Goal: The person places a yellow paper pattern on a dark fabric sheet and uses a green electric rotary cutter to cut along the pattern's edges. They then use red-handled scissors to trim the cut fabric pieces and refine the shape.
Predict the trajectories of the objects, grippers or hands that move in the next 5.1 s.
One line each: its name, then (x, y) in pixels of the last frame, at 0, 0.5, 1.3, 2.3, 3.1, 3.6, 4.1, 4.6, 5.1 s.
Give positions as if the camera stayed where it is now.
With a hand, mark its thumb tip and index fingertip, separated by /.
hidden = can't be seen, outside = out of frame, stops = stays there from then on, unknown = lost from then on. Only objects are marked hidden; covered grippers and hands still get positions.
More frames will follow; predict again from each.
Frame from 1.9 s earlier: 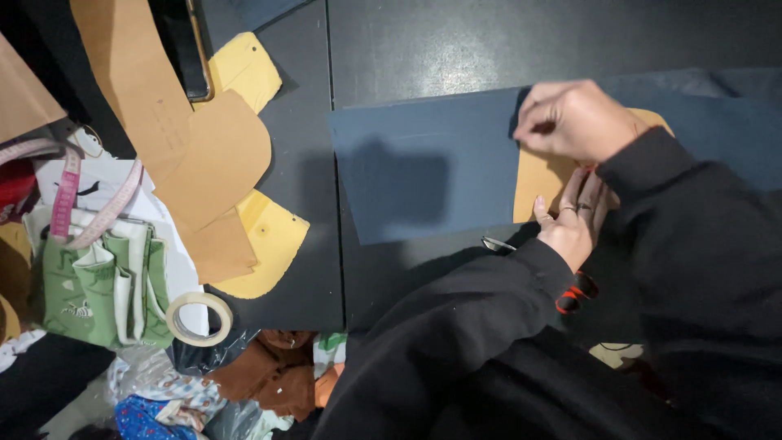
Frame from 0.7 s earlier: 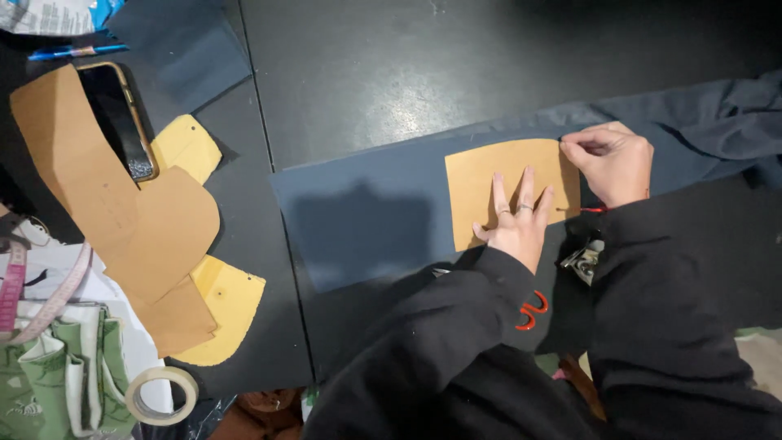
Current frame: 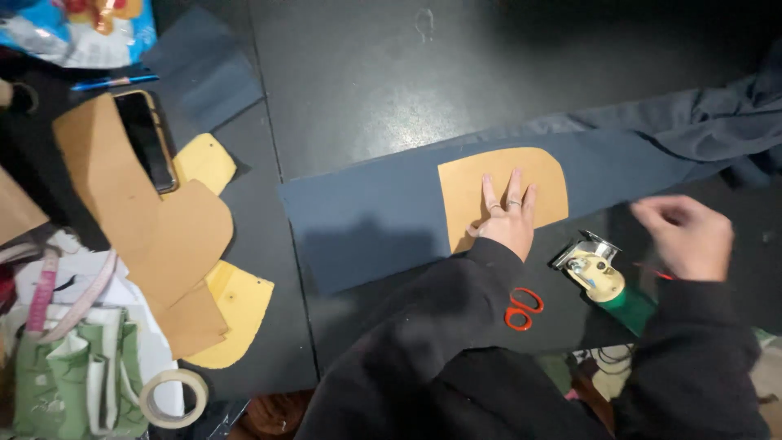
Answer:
yellow-tan paper pattern with rounded corner: (502, 196) (495, 173) (683, 415) (759, 437) hidden hidden hidden hidden hidden
green electric rotary cutter: (607, 286) (607, 286) (607, 286) (607, 286) (578, 233) (531, 312) (449, 260) (448, 250) (462, 201)
left hand: (498, 223)/(531, 184) (453, 222)/(450, 197) (725, 405)/(771, 431) (662, 367)/(654, 361) (399, 340)/(399, 335) (370, 275)/(381, 262) (338, 261)/(346, 245) (339, 237)/(356, 214) (339, 232)/(356, 207)
right hand: (637, 211)/(643, 212) (652, 252)/(654, 243) outside (663, 411)/(667, 414) (578, 288)/(618, 259) (486, 328)/(487, 309) (402, 279)/(422, 258) (401, 262)/(416, 245) (414, 218)/(430, 191)

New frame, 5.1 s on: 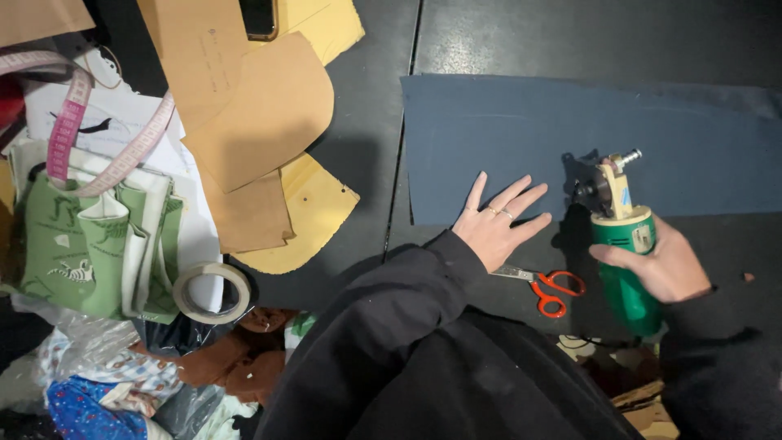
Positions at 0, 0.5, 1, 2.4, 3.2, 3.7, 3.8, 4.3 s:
green electric rotary cutter: (623, 238) (650, 164) (627, 95) (477, 95) (437, 303) (436, 293) (438, 289) (437, 260)
left hand: (506, 230)/(545, 216) (507, 225)/(544, 211) (510, 221)/(539, 203) (492, 225)/(504, 211) (410, 236)/(407, 234) stops
right hand: (598, 251)/(614, 223) (636, 201)/(647, 152) (632, 145)/(625, 89) (468, 167)/(471, 100) (411, 312)/(435, 292) (411, 297)/(437, 282) (411, 293)/(436, 280) (410, 260)/(434, 250)

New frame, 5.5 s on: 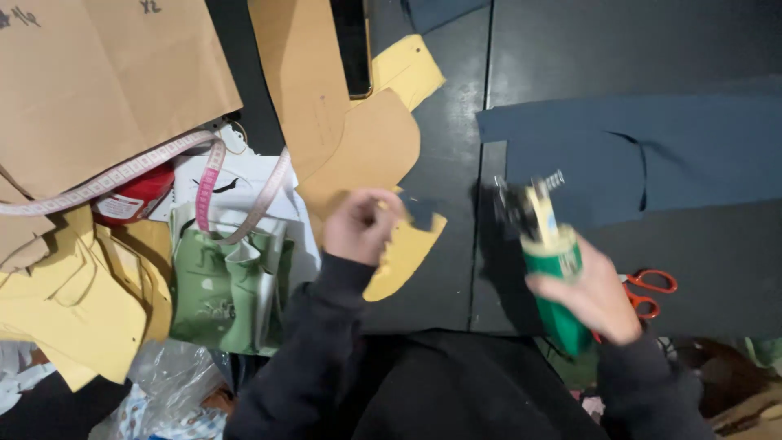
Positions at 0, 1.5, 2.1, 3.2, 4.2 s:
green electric rotary cutter: (550, 260) outside outside outside (748, 81)
small dark blue fabric scrap: (413, 210) (356, 202) stops
left hand: (399, 212)/(401, 210) (768, 273)/outside (775, 263)/outside outside (747, 185)/(772, 135)
right hand: (535, 279)/(546, 248) outside outside outside outside/(760, 54)

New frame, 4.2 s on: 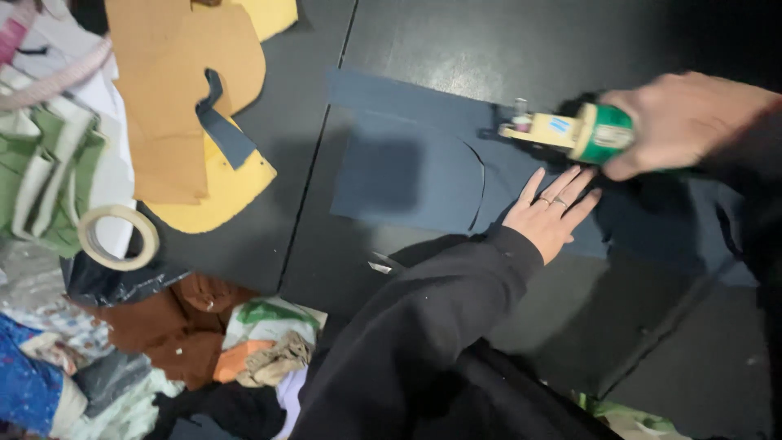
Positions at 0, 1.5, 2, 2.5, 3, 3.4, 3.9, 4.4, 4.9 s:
green electric rotary cutter: (590, 133) (464, 328) (461, 322) (465, 311) (472, 296) (467, 328) (465, 333) (479, 304) (494, 276)
left hand: (568, 230)/(594, 189) (454, 253)/(450, 248) (453, 252)/(447, 249) (450, 256)/(445, 252) (447, 255)/(443, 250) (444, 256)/(442, 242) (449, 244)/(444, 247) (455, 251)/(450, 247) (453, 251)/(449, 246)
right hand: (614, 176)/(609, 111) (439, 327)/(461, 319) (438, 321)/(458, 314) (443, 306)/(462, 304) (450, 292)/(467, 290) (445, 325)/(466, 316) (443, 331)/(465, 323) (458, 298)/(476, 294) (474, 269)/(489, 268)

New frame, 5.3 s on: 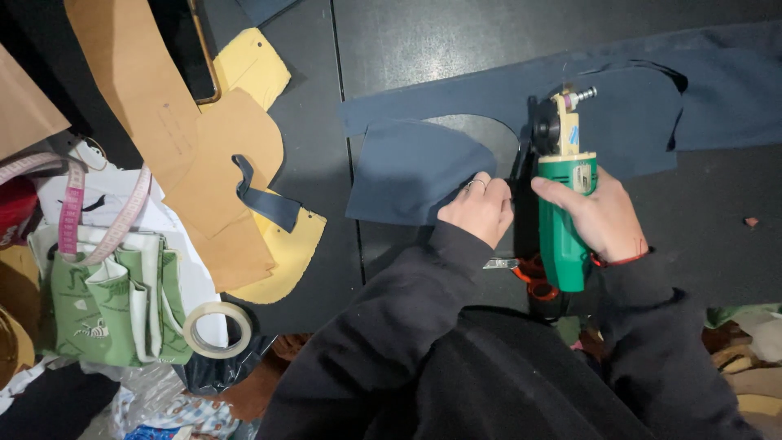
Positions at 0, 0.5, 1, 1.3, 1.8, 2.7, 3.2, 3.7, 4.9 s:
green electric rotary cutter: (566, 183) (575, 141) (658, 234) (740, 214) (765, 163) outside hidden hidden hidden
red-handled scissors: (519, 268) (519, 268) (519, 268) (519, 268) (519, 268) (519, 268) (519, 268) (503, 164) (503, 252)
long dark blue fabric sheet: (613, 104) (613, 104) (613, 104) outside (681, 78) stops
rounded dark blue fabric piece: (418, 171) (418, 171) (418, 171) (418, 171) (418, 171) (418, 171) (418, 171) (418, 171) (389, 171)
long dark blue fabric offcut strip: hidden (506, 96) (454, 80) (504, 92) (530, 92) (37, 390) outside hidden hidden
left hand: (507, 203)/(500, 198) (494, 188)/(485, 184) (540, 38)/(529, 16) (676, 56)/(682, 37) (681, 70)/(685, 69) outside outside (153, 401)/(141, 405) (382, 174)/(417, 168)
right hand: (540, 184)/(556, 183) (548, 140)/(561, 139) (642, 245)/(640, 226) (718, 215)/(713, 209) (742, 163)/(738, 158) (755, 153)/outside (569, 164)/(581, 146) (546, 171)/(538, 142) (514, 283)/(534, 241)

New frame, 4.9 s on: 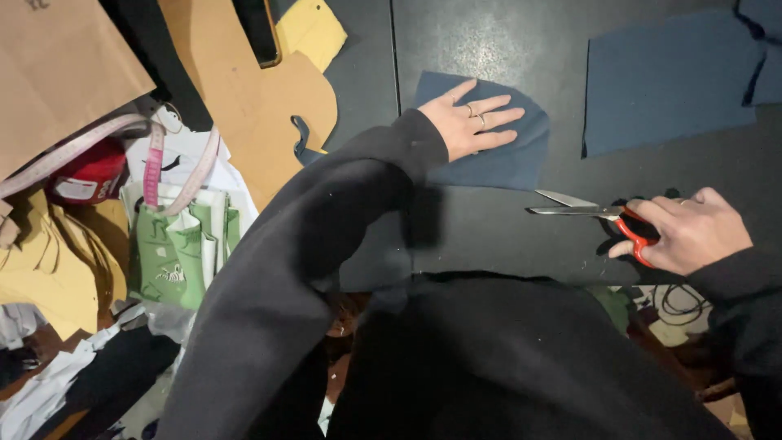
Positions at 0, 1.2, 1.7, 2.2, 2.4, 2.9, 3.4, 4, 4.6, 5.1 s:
red-handled scissors: (613, 216) (551, 192) (526, 190) (502, 187) (477, 185) (454, 188) (439, 204) (442, 212) (593, 236) (609, 184)
rounded dark blue fabric piece: (486, 134) (471, 121) (471, 121) (471, 121) (471, 121) (471, 121) (471, 121) (471, 121) (461, 142) (399, 199)
left hand: (474, 141)/(513, 133) (465, 141)/(516, 156) (459, 136)/(517, 158) (457, 153)/(517, 157) (464, 156)/(515, 157) (477, 159)/(515, 159) (468, 167)/(515, 159) (469, 156)/(522, 150) (445, 130)/(410, 110) (404, 161)/(400, 155)
right hand: (616, 254)/(641, 210) (568, 229)/(585, 191) (548, 215)/(558, 185) (515, 221)/(535, 188) (488, 222)/(514, 186) (467, 218)/(486, 186) (445, 219)/(455, 172) (452, 201)/(463, 171) (585, 225)/(604, 206) (611, 175)/(636, 157)

